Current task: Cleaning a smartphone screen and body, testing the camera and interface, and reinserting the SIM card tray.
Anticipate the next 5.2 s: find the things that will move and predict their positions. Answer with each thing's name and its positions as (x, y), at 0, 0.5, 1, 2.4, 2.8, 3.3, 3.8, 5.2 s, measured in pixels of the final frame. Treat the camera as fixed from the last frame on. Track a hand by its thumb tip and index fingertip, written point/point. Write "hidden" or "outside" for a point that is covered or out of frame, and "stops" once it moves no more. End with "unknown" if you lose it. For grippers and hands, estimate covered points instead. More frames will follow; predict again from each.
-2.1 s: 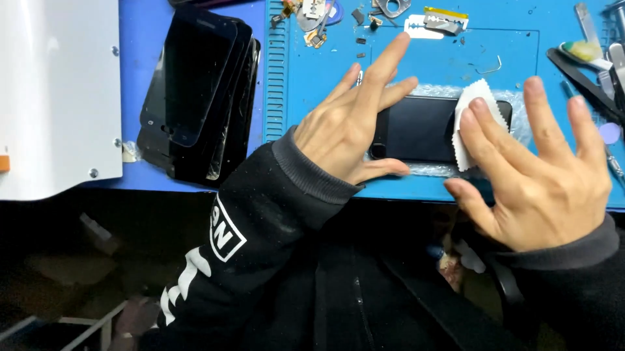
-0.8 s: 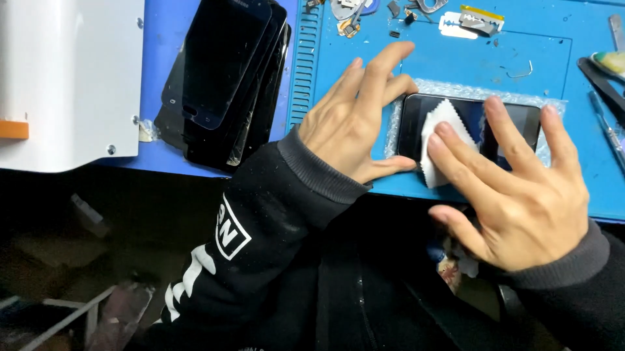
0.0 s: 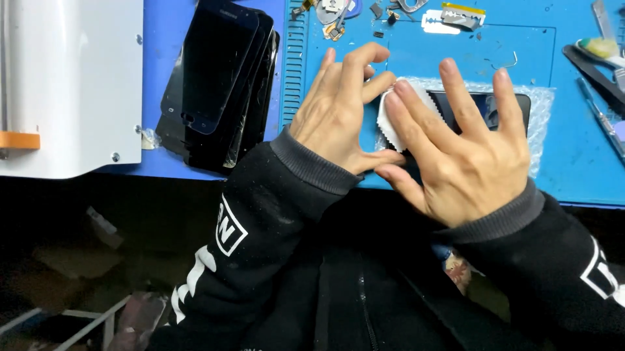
white cleaning cloth: (404, 114) (405, 106) (451, 101) (398, 119) (398, 112) (396, 134) (405, 115) (508, 147)
left hand: (396, 153)/(387, 58) (397, 159)/(386, 55) (397, 161)/(386, 64) (391, 158)/(382, 69) (391, 159)/(388, 74) (388, 158)/(388, 79) (396, 162)/(387, 70) (395, 160)/(402, 74)
right hand: (385, 168)/(395, 104) (395, 160)/(420, 92) (404, 164)/(424, 104) (382, 176)/(392, 117) (383, 174)/(390, 116) (392, 181)/(389, 129) (403, 161)/(405, 106) (459, 210)/(461, 155)

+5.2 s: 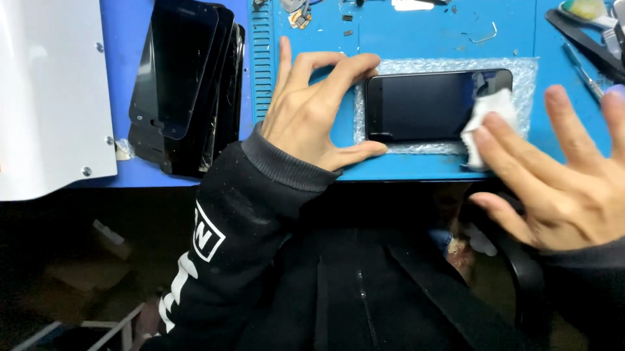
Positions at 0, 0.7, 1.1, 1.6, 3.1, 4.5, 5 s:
black smartphone: (438, 106) (440, 100) (440, 100) (444, 101) (469, 100) (461, 97) (452, 96)
white cleaning cloth: (488, 127) (427, 129) (493, 85) (494, 101) (502, 134) (505, 125) (494, 97)
left hand: (375, 151)/(369, 63) (376, 143)/(376, 56) (378, 148)/(379, 60) (381, 149)/(381, 61) (452, 150)/(498, 20) (459, 144)/(472, 41) (460, 146)/(472, 48)
right hand: (446, 196)/(442, 139) (432, 196)/(426, 136) (479, 160)/(492, 94) (471, 192)/(472, 123) (479, 197)/(502, 133) (485, 174)/(510, 117) (473, 153)/(502, 96)

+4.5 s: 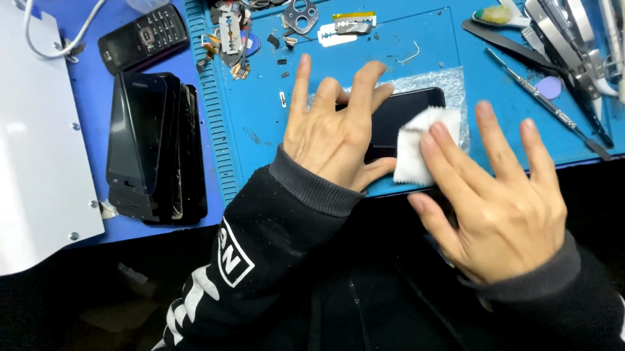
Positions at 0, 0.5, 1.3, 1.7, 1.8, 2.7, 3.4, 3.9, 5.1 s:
white cleaning cloth: (426, 145) (412, 121) (429, 148) (430, 148) (430, 139) (433, 107) (440, 155) (438, 150) (389, 132)
right hand: (417, 192)/(428, 138) (404, 174)/(420, 118) (419, 194)/(435, 139) (418, 191)/(437, 136) (419, 190)/(436, 135) (418, 164)/(436, 110) (431, 198)/(442, 146) (429, 193)/(441, 142) (387, 189)/(397, 123)

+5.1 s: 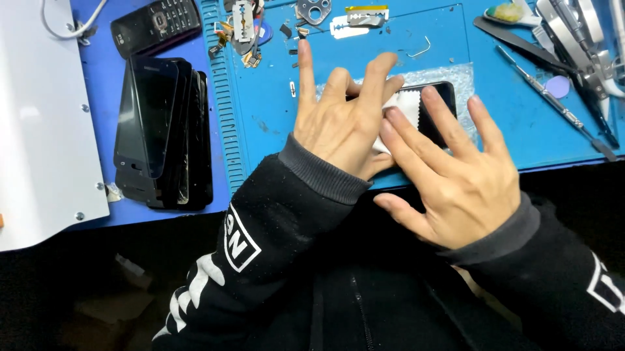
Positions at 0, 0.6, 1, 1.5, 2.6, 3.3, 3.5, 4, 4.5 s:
black smartphone: (393, 120) (379, 131) (378, 131) (378, 131) (381, 133) stops
white cleaning cloth: (398, 119) (438, 101) (440, 102) (396, 143) (394, 142) (396, 138) (402, 138) (447, 143) (354, 151)
left hand: (402, 161)/(391, 66) (339, 178)/(276, 74) (338, 178)/(301, 96) (341, 177)/(308, 98) (343, 180)/(314, 102) (344, 182)/(316, 101) (344, 182)/(316, 102) (345, 181)/(314, 102) (341, 175)/(318, 99)
right hand: (393, 175)/(407, 110) (423, 166)/(437, 96) (407, 176)/(418, 111) (399, 194)/(402, 134) (409, 162)/(392, 143) (427, 161)/(403, 145) (422, 156)/(401, 143) (480, 169)/(444, 148) (386, 193)/(364, 154)

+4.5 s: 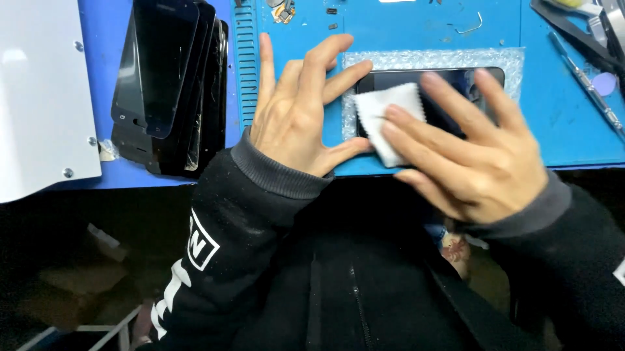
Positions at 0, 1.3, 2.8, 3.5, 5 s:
black smartphone: (431, 103) (405, 100) (496, 98) (512, 90) (403, 53)
white cleaning cloth: (390, 123) (351, 109) (598, 130) (588, 88) (445, 60)
left hand: (371, 148)/(360, 59) (368, 149)/(330, 27) (525, 177)/(552, 22) (567, 137)/outside (388, 97)/(353, 5)
right hand: (419, 172)/(403, 126) (364, 178)/(347, 112) (601, 240)/(596, 104) outside (478, 75)/(471, 46)

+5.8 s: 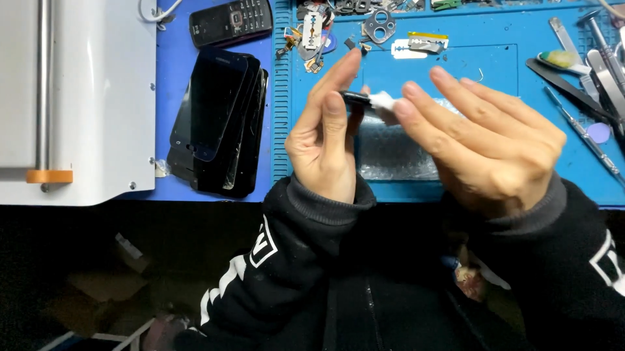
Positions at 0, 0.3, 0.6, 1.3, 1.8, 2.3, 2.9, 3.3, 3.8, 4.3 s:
black smartphone: (381, 105) (402, 113) (397, 111) (397, 117) (399, 119) (405, 112) (409, 123) (411, 128) (385, 127) (380, 129)
white cleaning cloth: (385, 107) (456, 127) (395, 109) (447, 126) (447, 127) (482, 123) (449, 127) (418, 137) (485, 114) (440, 146)
left hand: (337, 99)/(357, 75) (341, 100)/(361, 82) (375, 102)/(359, 71) (374, 107)/(356, 68) (410, 114)/(355, 67) (417, 95)/(351, 54) (360, 102)/(379, 91) (354, 104)/(380, 89) (325, 101)/(363, 70) (305, 114)/(308, 36)
right hand: (427, 119)/(401, 101) (491, 134)/(468, 117) (441, 120)/(410, 106) (476, 134)/(452, 119) (477, 138)/(459, 122) (520, 115)/(520, 101) (494, 110)/(492, 103) (473, 138)/(470, 124) (508, 127)/(507, 110) (458, 152)/(440, 136)

